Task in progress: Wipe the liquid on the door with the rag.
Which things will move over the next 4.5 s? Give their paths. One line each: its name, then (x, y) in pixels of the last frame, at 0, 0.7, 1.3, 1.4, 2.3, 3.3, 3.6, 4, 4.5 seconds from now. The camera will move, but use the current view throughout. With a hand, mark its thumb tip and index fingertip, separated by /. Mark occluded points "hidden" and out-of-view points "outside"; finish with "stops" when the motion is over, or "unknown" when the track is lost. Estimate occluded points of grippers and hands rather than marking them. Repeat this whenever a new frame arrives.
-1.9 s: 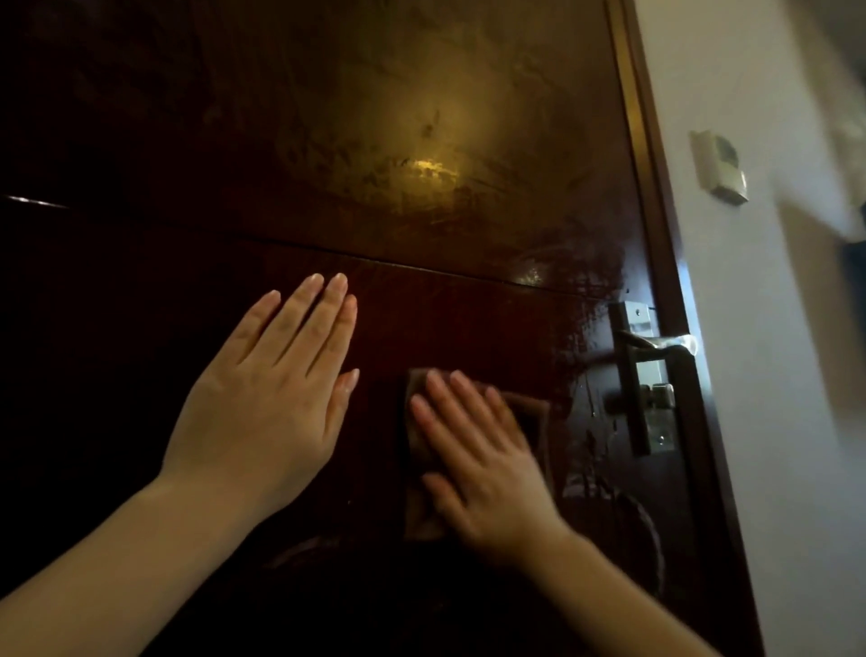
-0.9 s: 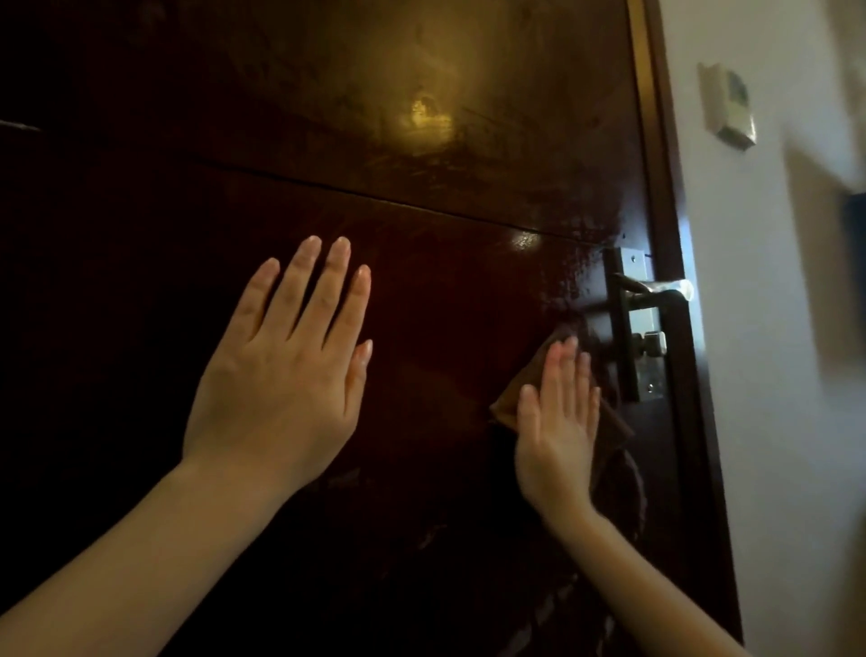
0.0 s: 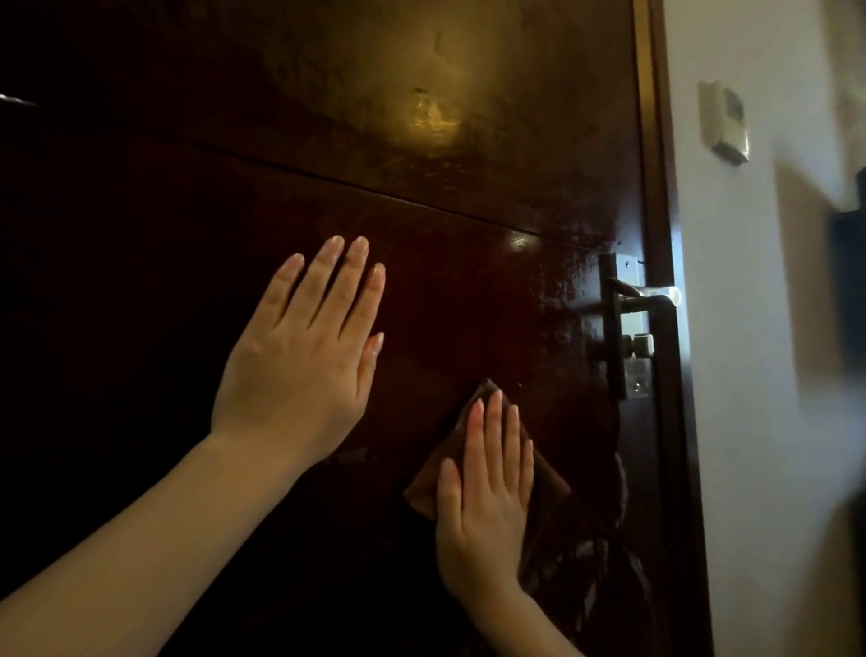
brown rag: (487, 474) (637, 477) (625, 471) (626, 474) (624, 456) (467, 446) (431, 421) (401, 469) (359, 459)
left hand: (376, 329)/(362, 258) (405, 364)/(389, 289) (406, 367)/(395, 294) (406, 367)/(395, 294) (412, 367)/(405, 293) (330, 383)/(341, 308) (325, 377)/(335, 305) (198, 448)/(200, 352) (193, 451)/(198, 355)
right hand: (451, 454)/(476, 394) (619, 452)/(641, 422) (604, 450)/(628, 417) (610, 447)/(634, 419) (606, 428)/(633, 404) (424, 444)/(438, 374) (381, 418)/(392, 347) (343, 464)/(361, 386) (298, 452)/(323, 370)

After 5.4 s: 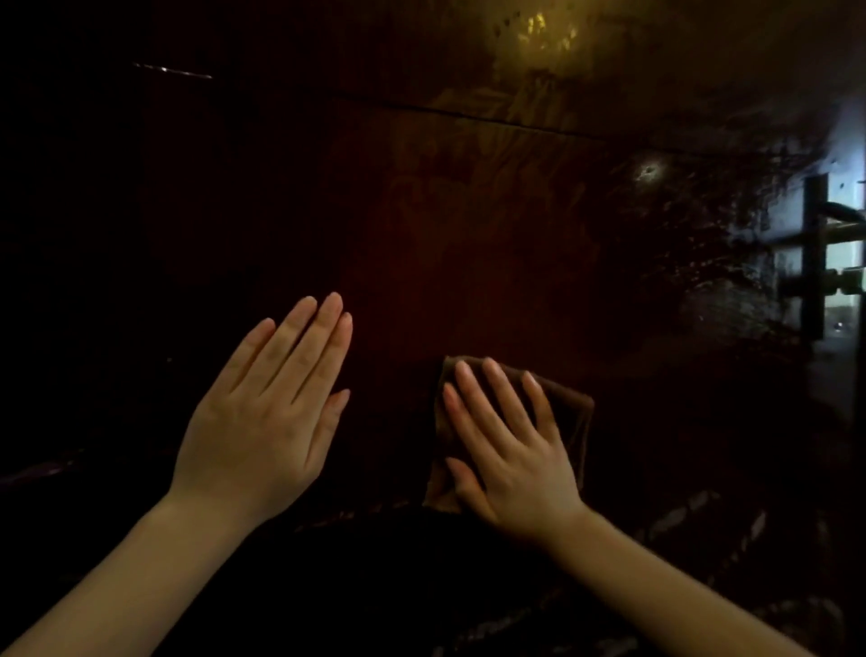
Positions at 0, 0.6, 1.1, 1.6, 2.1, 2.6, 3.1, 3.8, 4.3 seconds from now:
brown rag: (509, 440) (445, 402) (390, 418) (342, 457) (272, 486) (228, 537) (182, 533) (150, 565) (111, 570)
left hand: (343, 384)/(335, 310) (203, 371)/(169, 302) (203, 386)/(173, 314) (372, 514)/(350, 440) (348, 477)/(310, 412) (315, 505)/(289, 438) (256, 472)/(169, 415) (202, 493)/(135, 437) (167, 502)/(125, 434)
right hand: (446, 446)/(442, 373) (391, 418)/(367, 352) (319, 438)/(301, 366) (348, 404)/(352, 304) (379, 387)/(377, 314) (382, 390)/(379, 317) (382, 388)/(380, 314) (385, 391)/(379, 317) (387, 394)/(381, 319)

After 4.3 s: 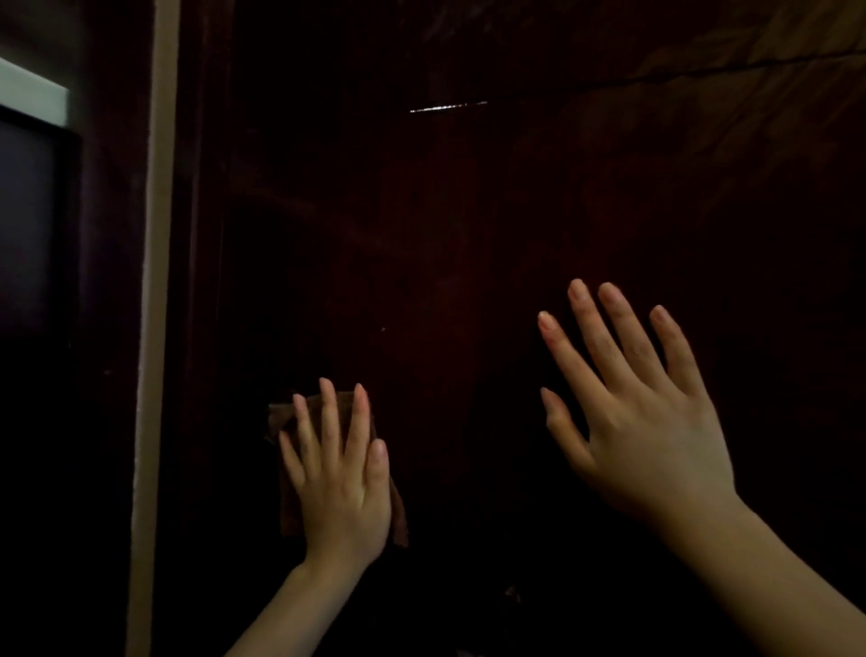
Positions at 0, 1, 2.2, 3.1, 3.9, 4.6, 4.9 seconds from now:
brown rag: (336, 467) (274, 463) (330, 380) (325, 438) (364, 587) (248, 579) (387, 648)
left hand: (372, 434)/(356, 379) (279, 413)/(238, 383) (375, 354)/(351, 300) (377, 423)/(369, 366) (426, 608)/(434, 542) (262, 539)/(235, 508) (455, 645)/(443, 571)
right hand: (550, 388)/(555, 313) (537, 397)/(552, 308) (540, 395)/(555, 314) (540, 397)/(557, 315) (552, 390)/(559, 311) (533, 428)/(549, 351) (539, 427)/(551, 355)

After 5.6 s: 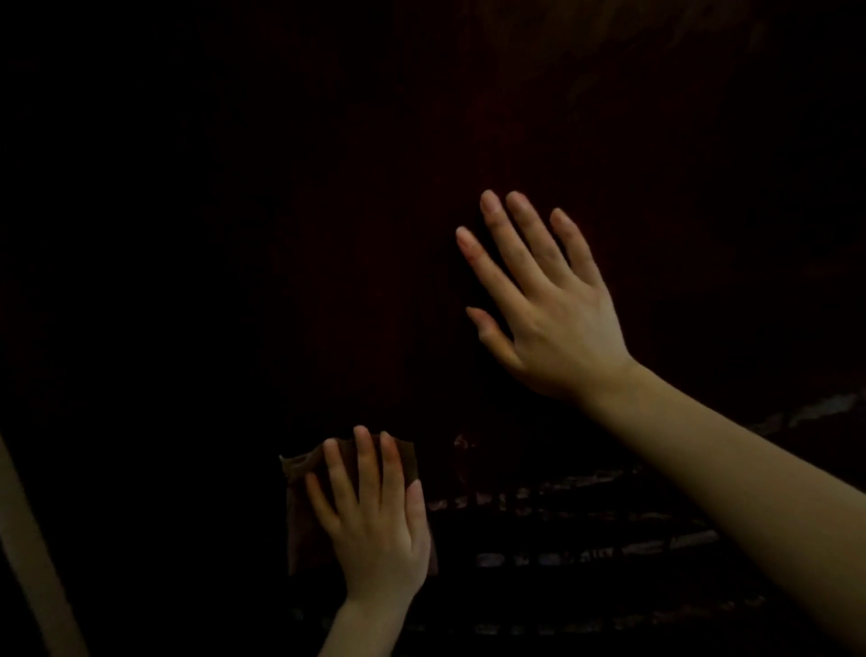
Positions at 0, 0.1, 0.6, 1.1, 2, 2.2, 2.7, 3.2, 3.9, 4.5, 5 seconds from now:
brown rag: (357, 508) (359, 467) (408, 500) (406, 507) (417, 519) (424, 455) (427, 472) (470, 488) (498, 480) (547, 503) (572, 457)
left hand: (409, 474)/(376, 421) (405, 434)/(371, 382) (473, 487)/(463, 429) (466, 499)/(463, 439) (471, 536)/(495, 486) (487, 457)/(491, 402) (488, 472)/(497, 418) (529, 494)/(547, 443) (563, 497)/(580, 434) (473, 421)/(473, 352) (488, 376)/(494, 310)
right hand: (469, 295)/(465, 217) (504, 286)/(507, 203) (546, 280)/(564, 195) (576, 302)/(587, 216) (582, 330)/(623, 252) (584, 331)/(622, 259) (589, 330)/(627, 261) (607, 344)/(614, 275) (674, 550)/(688, 476) (562, 498)/(590, 444) (526, 428)/(580, 381)

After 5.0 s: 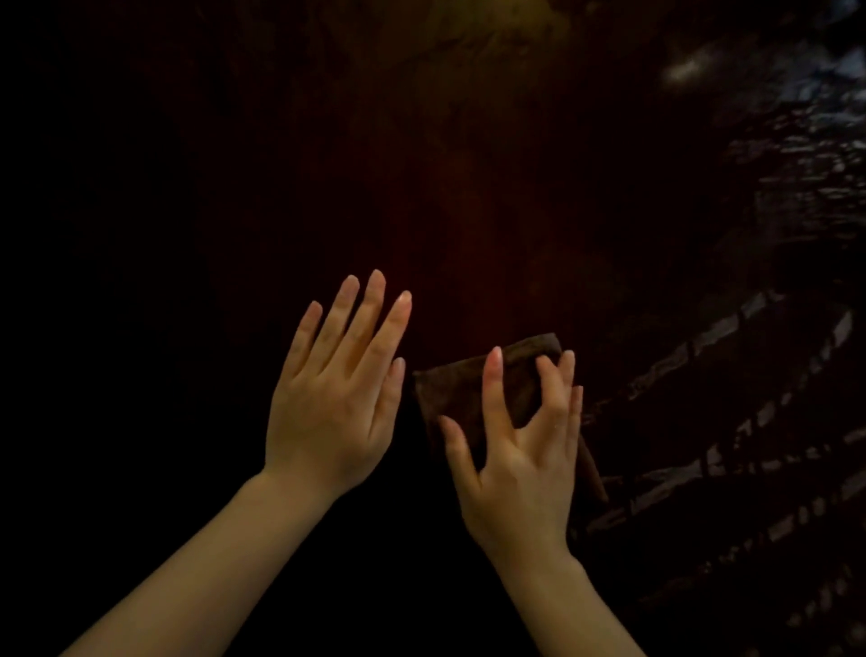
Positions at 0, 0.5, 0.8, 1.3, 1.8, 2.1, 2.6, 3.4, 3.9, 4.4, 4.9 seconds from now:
brown rag: (506, 427) (568, 435) (579, 485) (604, 482) (664, 458) (640, 444) (655, 396) (737, 375) (745, 321) (772, 335) (722, 404)
left hand: (401, 352)/(395, 284) (449, 362)/(444, 294) (461, 372)/(462, 307) (467, 371)/(465, 302) (539, 364)/(540, 294) (539, 366)/(540, 295) (542, 367)/(539, 294) (601, 338)/(598, 274) (605, 339)/(601, 271) stops
right hand: (452, 404)/(498, 348) (524, 417)/(547, 358) (542, 488)/(529, 426) (555, 473)/(552, 418) (610, 457)/(593, 406) (594, 443)/(595, 387) (604, 367)/(650, 319) (698, 361)/(709, 309) (702, 321)/(714, 263) (727, 325)/(720, 271) (672, 408)/(656, 352)

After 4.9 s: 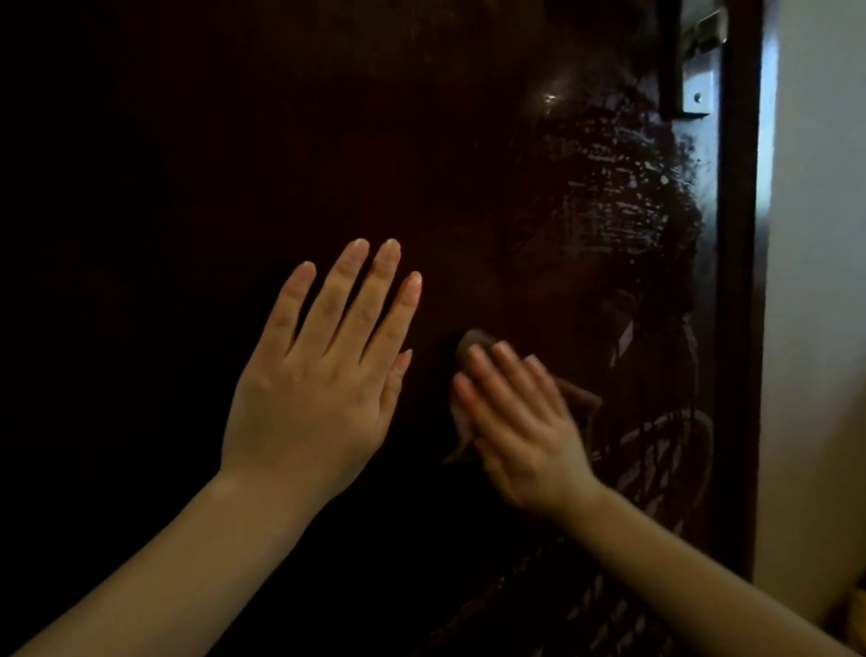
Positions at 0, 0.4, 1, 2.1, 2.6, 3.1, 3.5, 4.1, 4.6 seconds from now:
brown rag: (520, 417) (664, 353) (587, 294) (670, 299) (696, 406) (618, 410) (571, 521) (567, 520) (676, 450)
left hand: (406, 347)/(402, 262) (411, 350)/(405, 260) (409, 346)/(410, 264) (519, 329)/(525, 257) (522, 325)/(526, 254) (522, 338)/(523, 265) (521, 341)/(528, 269) (538, 363)/(545, 299) (585, 425)/(609, 369)
right hand: (476, 420)/(461, 359) (656, 320)/(680, 287) (553, 284)/(571, 223) (648, 280)/(666, 231) (679, 376)/(702, 340) (585, 392)/(612, 343) (526, 503)/(572, 449) (533, 492)/(567, 443) (641, 439)/(662, 392)

